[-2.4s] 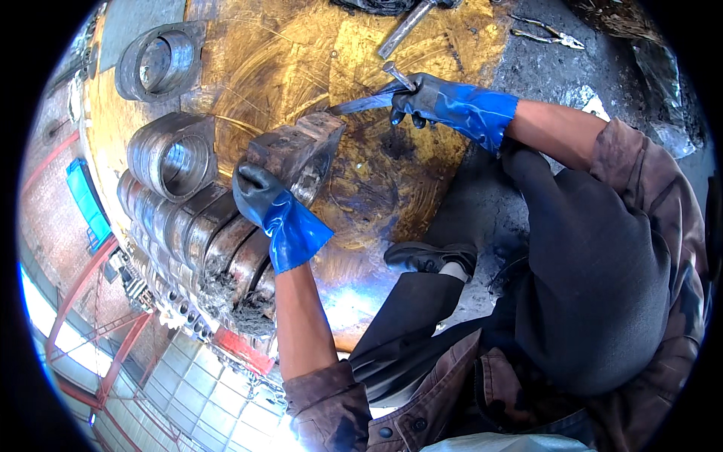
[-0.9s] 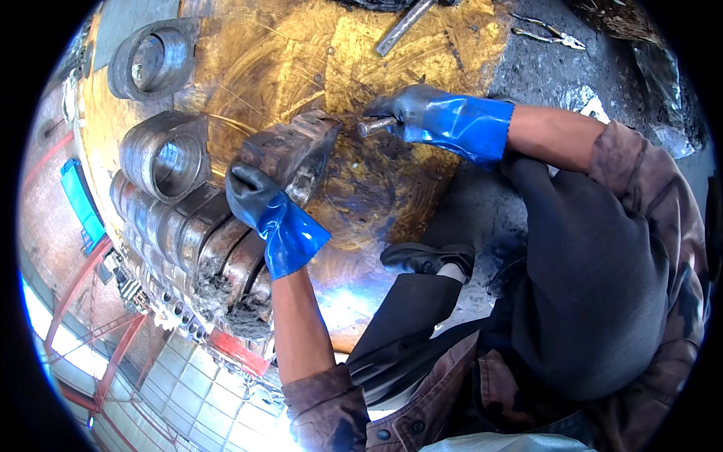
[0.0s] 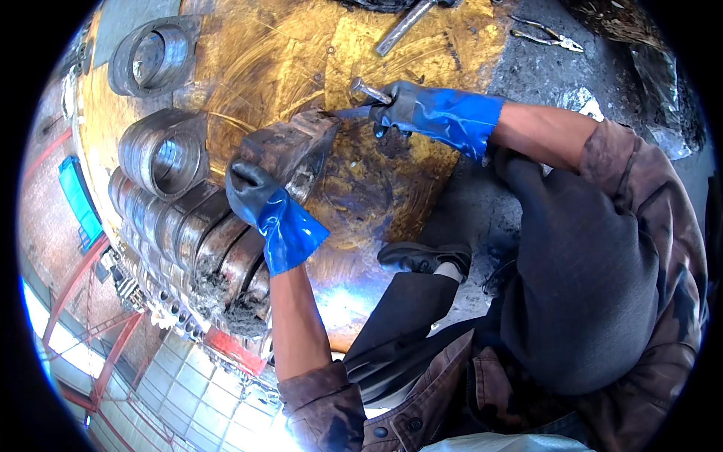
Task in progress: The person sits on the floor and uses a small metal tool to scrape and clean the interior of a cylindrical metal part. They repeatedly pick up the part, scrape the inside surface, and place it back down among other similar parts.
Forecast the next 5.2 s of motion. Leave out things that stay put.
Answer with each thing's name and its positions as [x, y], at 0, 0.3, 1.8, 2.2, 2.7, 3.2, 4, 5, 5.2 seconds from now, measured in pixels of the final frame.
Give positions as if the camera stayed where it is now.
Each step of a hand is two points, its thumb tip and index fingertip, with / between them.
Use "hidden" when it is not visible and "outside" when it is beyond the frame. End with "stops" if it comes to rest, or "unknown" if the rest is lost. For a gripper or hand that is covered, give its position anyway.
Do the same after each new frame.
flat metal scraper blade: [352, 112] [345, 118] [356, 114] [356, 119] [343, 109] [341, 113] [306, 116] [304, 117] [304, 106]
steel bolt-like punch: [371, 92] [374, 132] [384, 115] [386, 117] [375, 94] [370, 112] [347, 171] [347, 116] [341, 92]
left hand: [238, 164]/[239, 159] [237, 166]/[239, 164] [237, 166]/[239, 163] [237, 167]/[239, 163] [238, 162]/[238, 158] [238, 165]/[239, 162] [227, 149]/[232, 152] [212, 145]/[218, 146] [220, 149]/[225, 151]
right hand: [381, 118]/[368, 109] [395, 125]/[359, 118] [390, 123]/[367, 109] [388, 125]/[369, 120] [377, 115]/[372, 112] [378, 119]/[349, 104] [355, 120]/[344, 117] [353, 129]/[327, 120] [350, 110]/[325, 97]

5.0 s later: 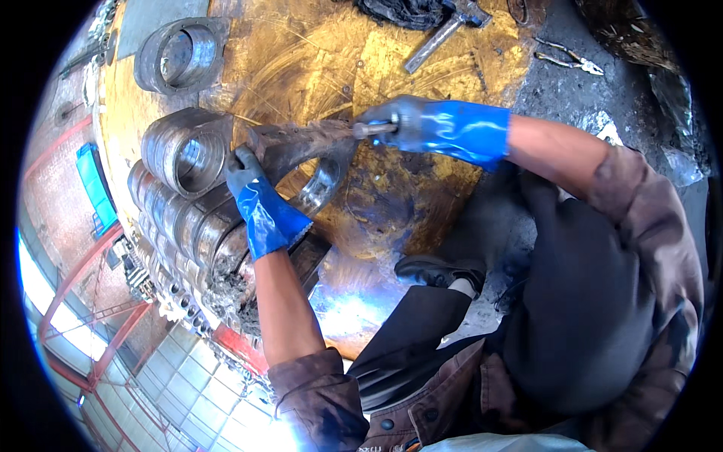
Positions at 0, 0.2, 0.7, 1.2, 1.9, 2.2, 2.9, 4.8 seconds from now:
flat metal scraper blade: [333, 127] [334, 116] [365, 170] [347, 193] [366, 123] [345, 128] [360, 121] [369, 124]
steel bolt-like punch: [375, 129] [371, 105] [405, 139] [414, 209] [455, 108] [408, 104] [450, 94] [405, 125]
left hand: [241, 147]/[246, 148] [249, 152]/[252, 154] [257, 157]/[259, 156] [255, 152]/[256, 152] [259, 162]/[260, 160] [269, 170]/[267, 164] [270, 165]/[267, 161] [262, 167]/[264, 164]
right hand: [380, 142]/[355, 131] [379, 123]/[354, 109] [396, 176]/[387, 166] [397, 207]/[381, 194] [424, 122]/[405, 114] [391, 117]/[382, 121] [420, 114]/[405, 106] [409, 141]/[376, 134]

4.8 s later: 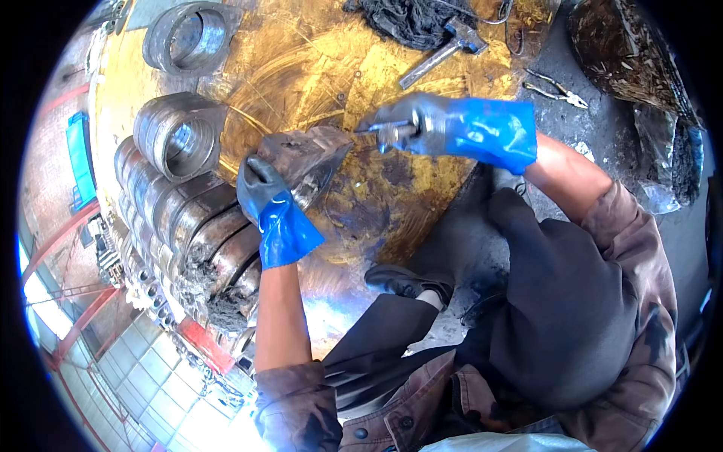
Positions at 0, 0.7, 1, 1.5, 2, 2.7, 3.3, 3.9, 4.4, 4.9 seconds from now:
ring-shaped metal bearing housing: [305, 162] [302, 166] [305, 164] [303, 163] [306, 159] [297, 163] [299, 156] [290, 174] [295, 170] [298, 172]
flat metal scraper blade: [361, 130] [355, 135] [339, 127] [364, 117] [359, 106] [347, 119] [382, 124] [377, 126] [433, 131] hidden
steel bolt-like punch: [395, 134] [388, 131] [376, 120] [392, 106] [382, 86] [371, 159] [391, 155] [394, 152] [428, 152] [414, 178]
left hand: [253, 159]/[254, 156] [255, 162]/[255, 161] [256, 160]/[256, 159] [255, 161]/[255, 158] [260, 156]/[259, 153] [261, 156]/[260, 153] [264, 153]/[261, 151] [264, 151]/[264, 150] [264, 146]/[266, 148] [230, 200]/[229, 188]
right hand: [397, 150]/[367, 140] [392, 140]/[367, 136] [391, 135]/[365, 125] [397, 123]/[382, 117] [387, 109]/[381, 104] [369, 132]/[382, 118] [385, 128]/[397, 117] [400, 138]/[414, 130] [448, 139]/[443, 132] [432, 189]/[424, 182]

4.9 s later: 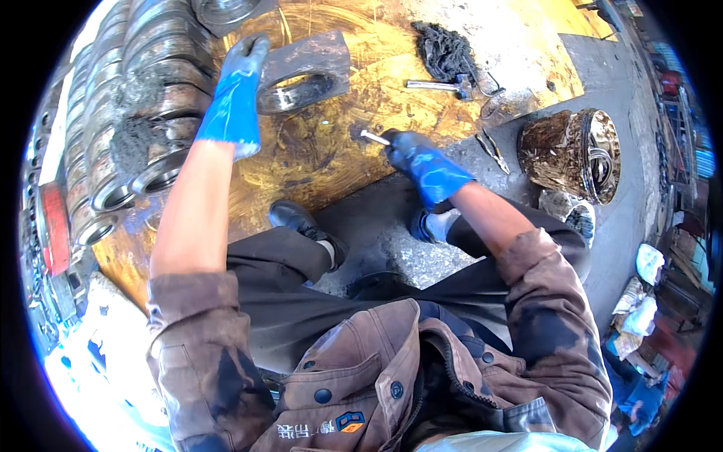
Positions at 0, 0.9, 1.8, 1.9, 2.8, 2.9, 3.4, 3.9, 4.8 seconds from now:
flat metal scraper blade: hidden hidden [325, 92] [322, 91] [486, 80] [483, 73] [510, 141] [523, 191] [521, 197]
steel bolt-like punch: [376, 138] [364, 83] [352, 97] [353, 99] [510, 65] [522, 53] [521, 192] [521, 221] [508, 216]
left hand: [262, 44]/[261, 40] [120, 92]/[135, 72] [146, 69]/[152, 55] [149, 67]/[154, 54] [185, 63]/[177, 51] [178, 65]/[171, 54] [190, 90]/[187, 74] [216, 82]/[215, 70] [264, 66]/[265, 54]
right hand: [385, 151]/[379, 146] [377, 90]/[367, 79] [370, 90]/[357, 80] [372, 93]/[358, 84] [488, 77]/[489, 78] [498, 65]/[498, 73] [505, 185]/[499, 189] [511, 210]/[502, 209] [474, 248]/[475, 250]

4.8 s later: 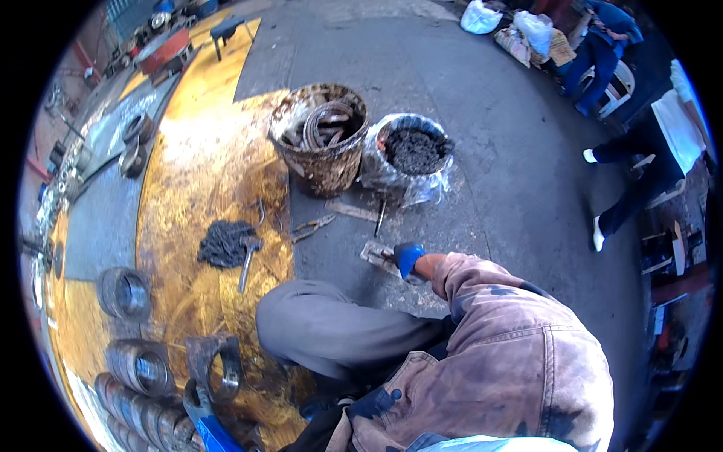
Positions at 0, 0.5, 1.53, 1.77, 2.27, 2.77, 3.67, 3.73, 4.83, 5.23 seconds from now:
steel bolt-like punch: [381, 216] [385, 221] [221, 355] [237, 341] [250, 315] [245, 310] [249, 317] [251, 322] [248, 329] [248, 330]
left hand: [197, 383]/[191, 377] [187, 368]/[182, 360] [182, 394]/[178, 374] [179, 397]/[182, 383] [203, 447]/[198, 447] outside/[195, 446] [210, 449]/[200, 440] [211, 447]/[201, 437] [203, 392]/[196, 381] [202, 392]/[196, 380]
right hand: [400, 261]/[405, 258] [389, 209]/[391, 205] [161, 360]/[152, 345] [172, 361]/[160, 351] [190, 348]/[185, 349] [179, 340]/[182, 343] [189, 356]/[185, 352] [190, 361]/[187, 357] [191, 368]/[191, 363] [188, 369]/[189, 364]

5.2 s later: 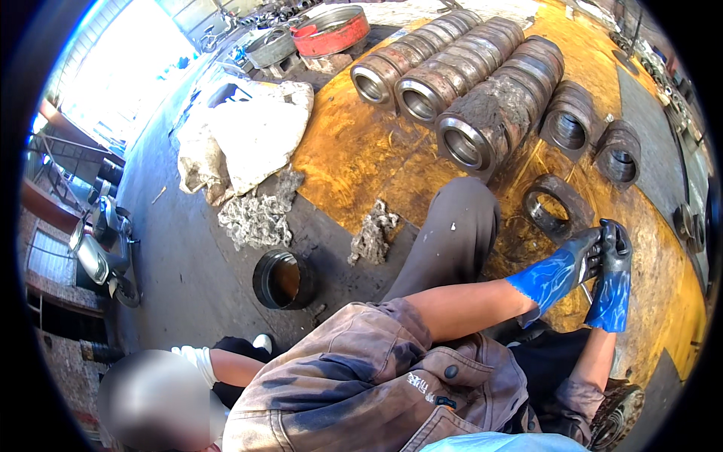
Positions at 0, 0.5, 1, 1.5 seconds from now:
steel bolt-like punch: [587, 293] [580, 294] [582, 308] [582, 305]
left hand: [600, 230]/[607, 234] [600, 231]/[611, 233] [617, 236]/[627, 237] [614, 226]/[625, 231]
right hand: [609, 227]/[605, 223] [608, 231]/[602, 220] [619, 232]/[610, 226] [631, 230]/[622, 222]

